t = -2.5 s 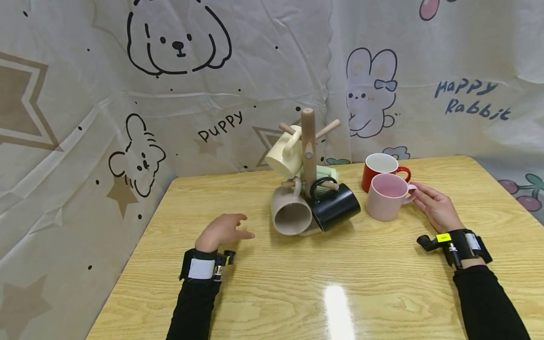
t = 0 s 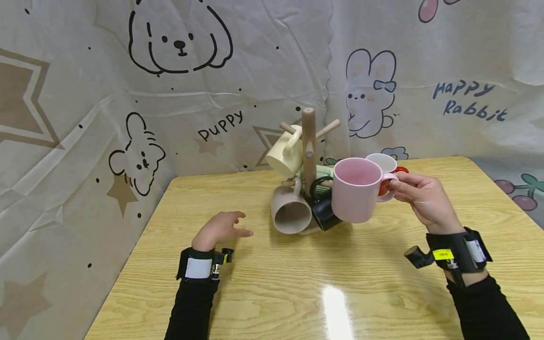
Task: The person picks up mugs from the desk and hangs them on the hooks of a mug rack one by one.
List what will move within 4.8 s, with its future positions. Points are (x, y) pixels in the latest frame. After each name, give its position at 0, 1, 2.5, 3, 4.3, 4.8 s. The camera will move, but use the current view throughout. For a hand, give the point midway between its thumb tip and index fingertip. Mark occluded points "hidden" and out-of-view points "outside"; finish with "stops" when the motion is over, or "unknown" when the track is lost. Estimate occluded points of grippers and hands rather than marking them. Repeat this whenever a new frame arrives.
pink mug: (356, 190) (316, 211) (312, 218) (308, 224) (305, 229) (293, 220)
left hand: (244, 222) (246, 223) (247, 201) (286, 205) (299, 218) (287, 210)
right hand: (377, 178) (341, 197) (332, 210) (332, 213) (328, 214) (382, 177)

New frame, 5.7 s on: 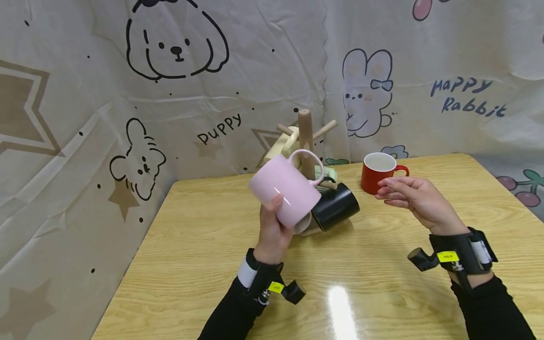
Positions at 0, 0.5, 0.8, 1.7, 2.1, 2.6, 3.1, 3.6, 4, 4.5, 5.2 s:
pink mug: (286, 191) (288, 183) (290, 180) (293, 177) (294, 177) (292, 177) (296, 178) (299, 179) (300, 179) (303, 180) (305, 179)
left hand: (276, 185) (279, 177) (281, 175) (285, 170) (285, 169) (284, 170) (288, 173) (291, 173) (292, 174) (295, 176) (298, 178)
right hand: (373, 184) (367, 187) (361, 190) (361, 190) stops

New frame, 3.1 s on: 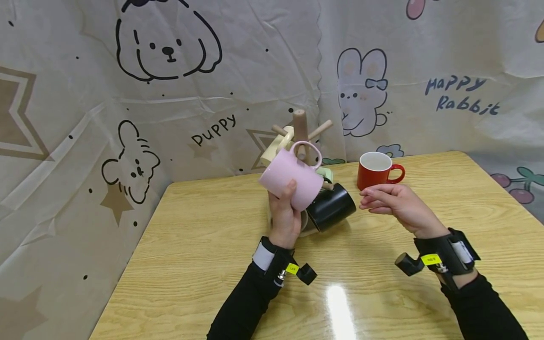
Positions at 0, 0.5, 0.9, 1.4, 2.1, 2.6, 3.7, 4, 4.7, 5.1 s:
left hand: (283, 174) (286, 174) (287, 175) (290, 177) (293, 179) (291, 180) (243, 197) (223, 188) (244, 206) (246, 221)

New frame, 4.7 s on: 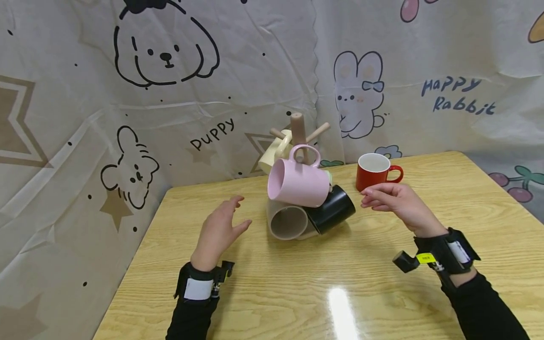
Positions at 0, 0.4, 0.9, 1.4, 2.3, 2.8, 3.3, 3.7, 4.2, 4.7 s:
pink mug: (298, 183) (298, 183) (298, 183) (298, 183) (298, 183) (293, 181) (284, 170) (283, 161) (285, 168) (286, 167)
wooden mug rack: (300, 156) (300, 156) (300, 156) (300, 156) (300, 156) (304, 158) (309, 163) stops
left hand: (243, 209) (246, 224) stops
right hand: (354, 192) (354, 197) (346, 182) (318, 132) (311, 134) (318, 137) (326, 150) (319, 152) stops

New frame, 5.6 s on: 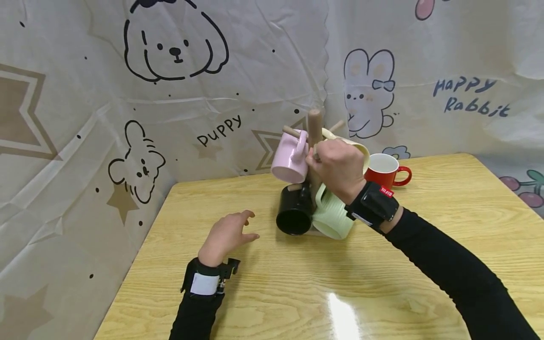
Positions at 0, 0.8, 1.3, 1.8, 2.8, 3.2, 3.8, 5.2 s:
red mug: (382, 171) (382, 171) (382, 171) (382, 171) (378, 174) (391, 172) (413, 204) (323, 238)
right hand: (312, 155) (336, 168) (382, 187) (388, 177) (391, 170) (406, 169) (430, 191) (352, 216)

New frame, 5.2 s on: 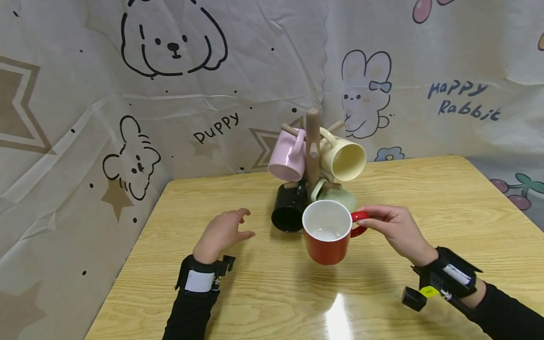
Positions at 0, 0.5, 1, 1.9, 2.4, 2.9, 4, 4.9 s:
red mug: (327, 232) (317, 237) (320, 239) (315, 238) (315, 237) (315, 240) (302, 208) (300, 186)
left hand: (247, 223) (247, 222) (245, 220) (306, 219) (312, 220) (312, 221) (292, 194) (287, 175)
right hand: (348, 214) (337, 218) (339, 225) (337, 221) (335, 220) (335, 221) (373, 186) (368, 187)

